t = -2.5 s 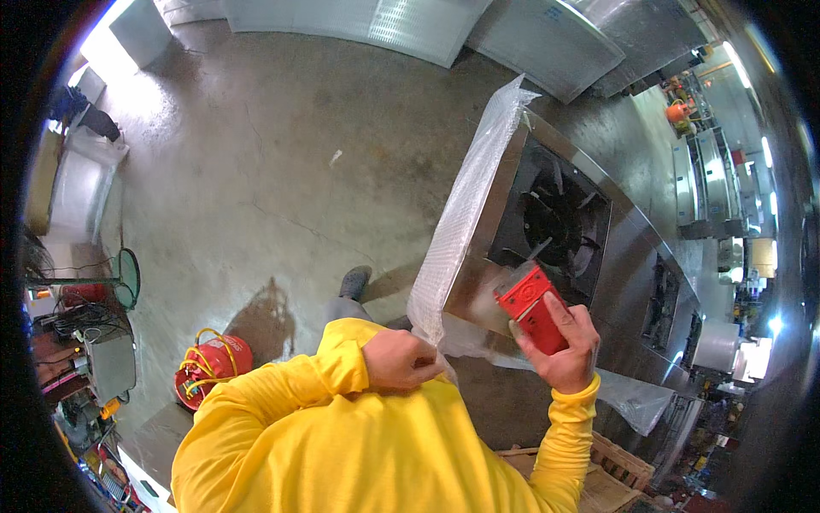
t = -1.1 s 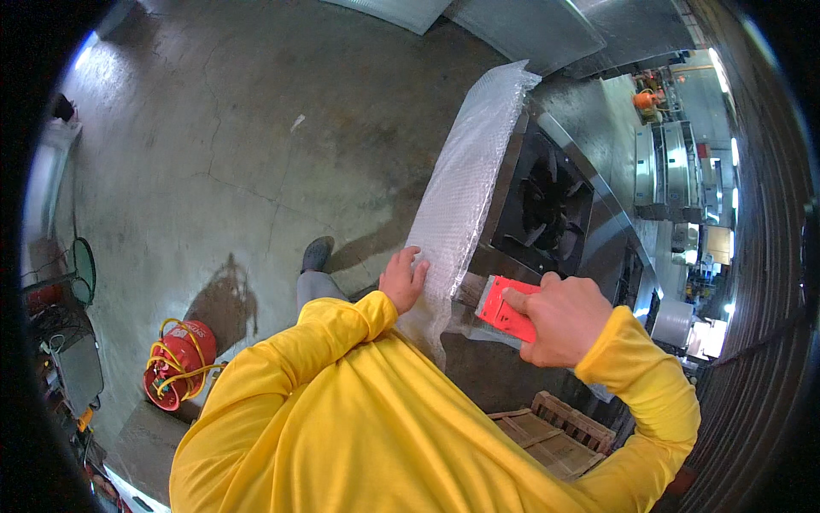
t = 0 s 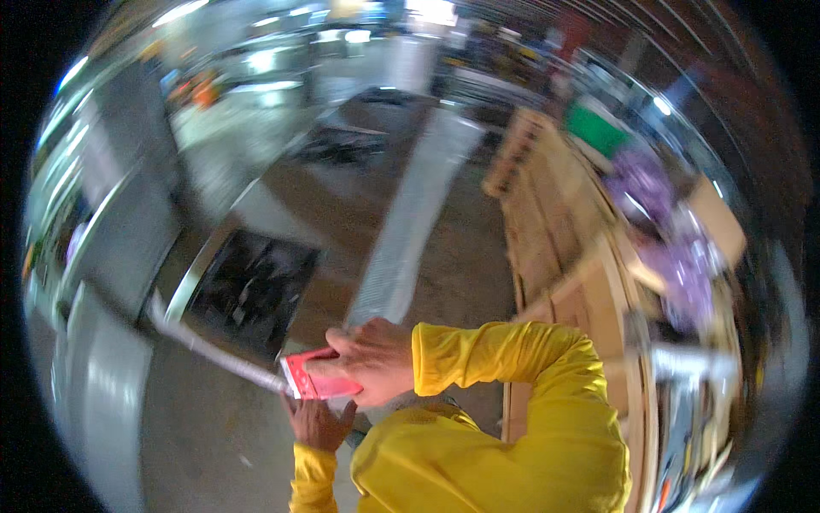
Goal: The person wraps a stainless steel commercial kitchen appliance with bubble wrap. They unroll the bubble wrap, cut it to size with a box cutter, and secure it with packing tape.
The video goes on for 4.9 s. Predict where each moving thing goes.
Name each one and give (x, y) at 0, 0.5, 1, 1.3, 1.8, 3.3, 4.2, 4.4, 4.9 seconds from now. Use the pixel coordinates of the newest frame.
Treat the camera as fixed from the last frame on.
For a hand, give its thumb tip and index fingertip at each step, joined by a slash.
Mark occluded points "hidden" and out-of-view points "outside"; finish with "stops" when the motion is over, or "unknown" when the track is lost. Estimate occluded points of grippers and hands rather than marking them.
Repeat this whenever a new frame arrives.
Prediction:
red tape dispenser: (320, 373) (589, 305) (682, 407) (681, 440) hidden hidden hidden hidden hidden
left hand: (355, 406)/(324, 372) (336, 386)/(321, 361) (463, 427)/(458, 415) (383, 459)/(373, 459) (395, 477)/(388, 482) (152, 417)/(157, 422) (190, 198)/(193, 203) (209, 197)/(210, 203) (232, 174)/(231, 180)
right hand: (357, 394)/(310, 368) (577, 331)/(603, 297) (674, 419)/(692, 414) (689, 432)/(699, 428) (501, 389)/(499, 376) (94, 342)/(93, 340) (238, 302)/(241, 311) (256, 240)/(260, 247) (303, 170)/(306, 176)

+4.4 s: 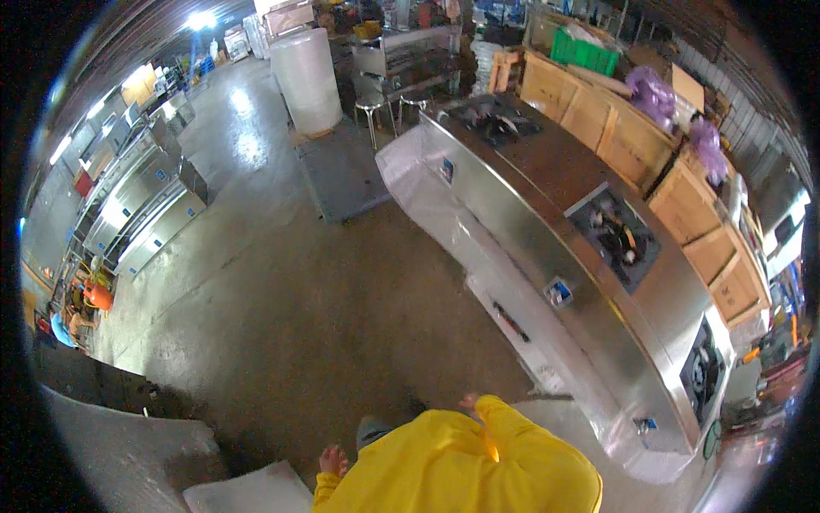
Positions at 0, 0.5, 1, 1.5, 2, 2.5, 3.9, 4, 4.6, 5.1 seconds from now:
large bubble wrap roll: (307, 82) (307, 82) (307, 82) (307, 82) (307, 82) (310, 66) (231, 216) (226, 221) (195, 276) (207, 282)
left hand: (331, 445)/(337, 445) (287, 383)/(292, 390) (253, 246)/(257, 249) (257, 240)/(260, 244) (225, 174)/(225, 178) (260, 118)/(263, 120) (243, 141)/(251, 148) (240, 145)/(247, 153) (227, 205)/(240, 206) (230, 251)/(237, 267)
right hand: (454, 403)/(457, 402) (385, 286)/(394, 288) (369, 237)/(379, 244) (312, 154)/(317, 157) (281, 77)/(286, 73) (283, 57)/(289, 54) (203, 130)/(199, 146) (200, 136)/(195, 153) (188, 235)/(180, 251) (194, 227)/(188, 240)

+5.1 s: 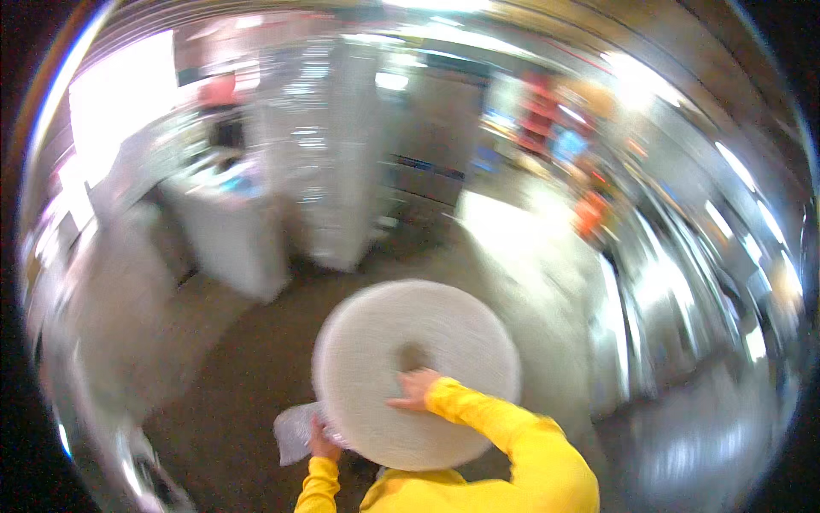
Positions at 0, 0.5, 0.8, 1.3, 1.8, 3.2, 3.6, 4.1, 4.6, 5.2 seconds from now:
large bubble wrap roll: (415, 374) (381, 378) (298, 340) (165, 339) (126, 330) (110, 311) (102, 311) (80, 306) (62, 323) (69, 347)
left hand: (332, 419)/(324, 411) (288, 456)/(288, 448) (235, 490)/(236, 488) (151, 463)/(151, 465) (154, 477)/(155, 479) (175, 366)/(175, 371) (224, 491)/(232, 504) (184, 465)/(186, 483) (110, 460)/(111, 469) (188, 505)/outside
right hand: (392, 403)/(409, 382) (320, 412)/(346, 394) (256, 369)/(277, 351) (159, 343)/(169, 330) (105, 304)/(116, 294) (96, 304)/(95, 302) (86, 295)/(88, 276) (66, 297)/(69, 288) (105, 405)/(96, 425) unknown

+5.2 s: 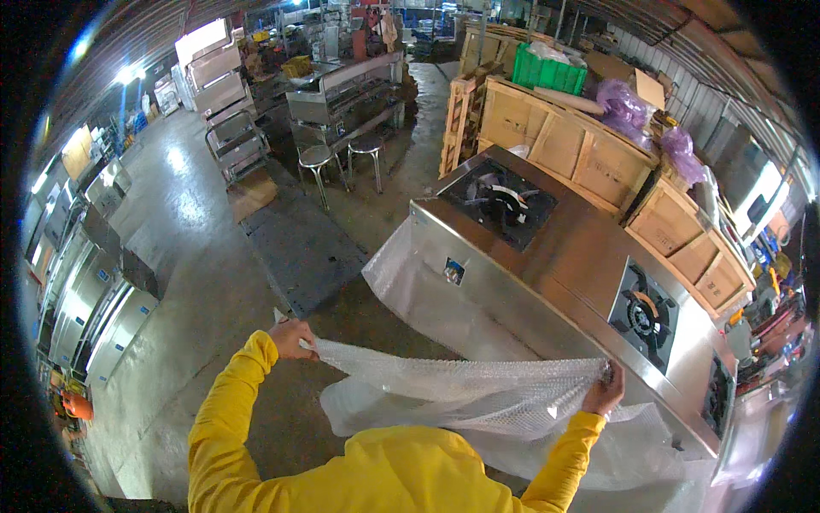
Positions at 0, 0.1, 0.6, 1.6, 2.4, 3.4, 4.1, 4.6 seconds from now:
large bubble wrap roll: (628, 494) (625, 486) (604, 435) (577, 407) (643, 420) (671, 511) (695, 505) outside
left hand: (316, 353)/(310, 338) (310, 321)/(303, 313) (320, 240)/(305, 230) (391, 189)/(385, 188) (399, 167)/(398, 163) (566, 314)/(566, 308) (551, 295)/(552, 290) (679, 420)/(680, 416)
right hand: (598, 371)/(603, 363) (590, 366)/(596, 362) (592, 389)/(592, 391) (619, 384)/(626, 394) (599, 351)/(635, 361) (617, 464)/(634, 461) (691, 427)/(708, 428) (698, 445)/(710, 441)

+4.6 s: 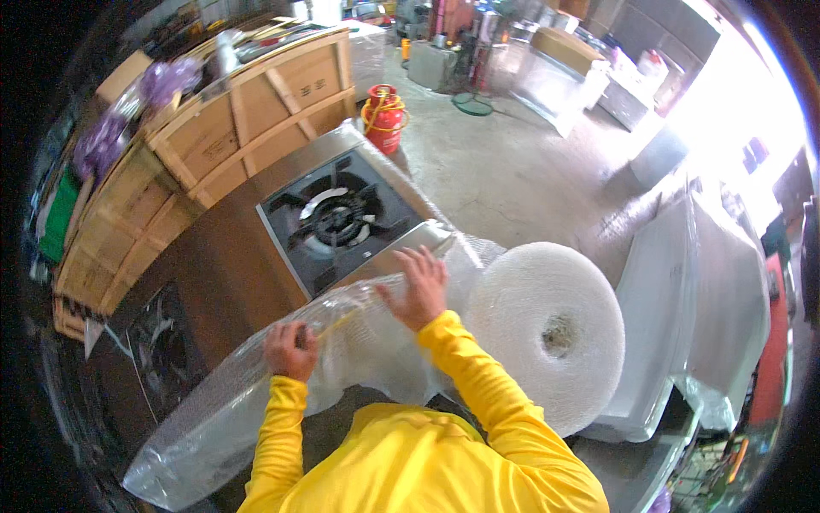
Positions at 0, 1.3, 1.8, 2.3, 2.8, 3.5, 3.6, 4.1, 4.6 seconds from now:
large bubble wrap roll: (538, 336) (560, 272) (563, 317) (559, 337) (537, 404) outside outside outside outside
left hand: (309, 332)/(303, 328) (299, 341)/(287, 341) (313, 364)/(308, 365) outside outside outside outside outside unknown
right hand: (390, 287)/(408, 250) (510, 254)/(511, 235) (518, 247)/(518, 245) (459, 432)/(454, 429) (440, 498)/(439, 492) outside outside outside outside

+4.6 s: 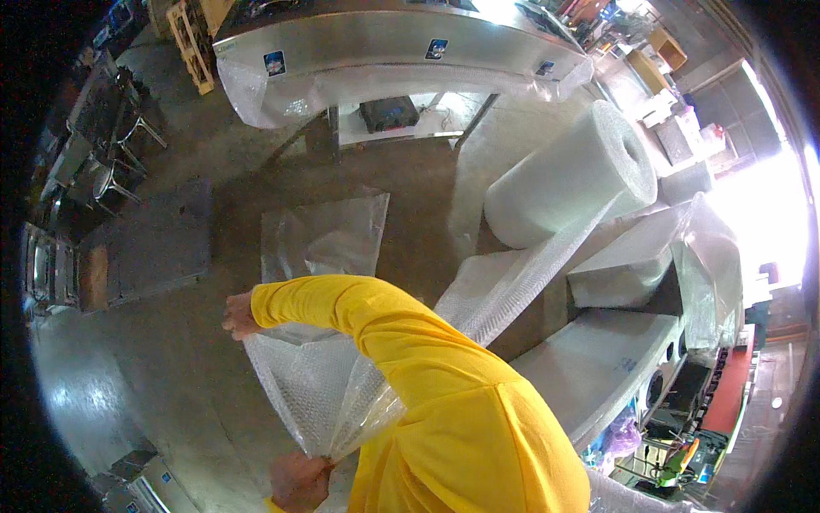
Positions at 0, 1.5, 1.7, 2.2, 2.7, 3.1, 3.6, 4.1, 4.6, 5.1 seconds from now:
large bubble wrap roll: (574, 177) (584, 232) (568, 245) (554, 253) (552, 260) (554, 264) (554, 269) (557, 269) (564, 267) (555, 274)
right hand: (250, 333)/(243, 334) (426, 333)/(423, 321) (443, 349)/(441, 342) (472, 390)/(466, 387) (474, 397)/(468, 395) (468, 392)/(464, 386) (486, 415)/(483, 412) (441, 385)/(445, 377) (386, 333)/(374, 324) (397, 392)/(389, 385)

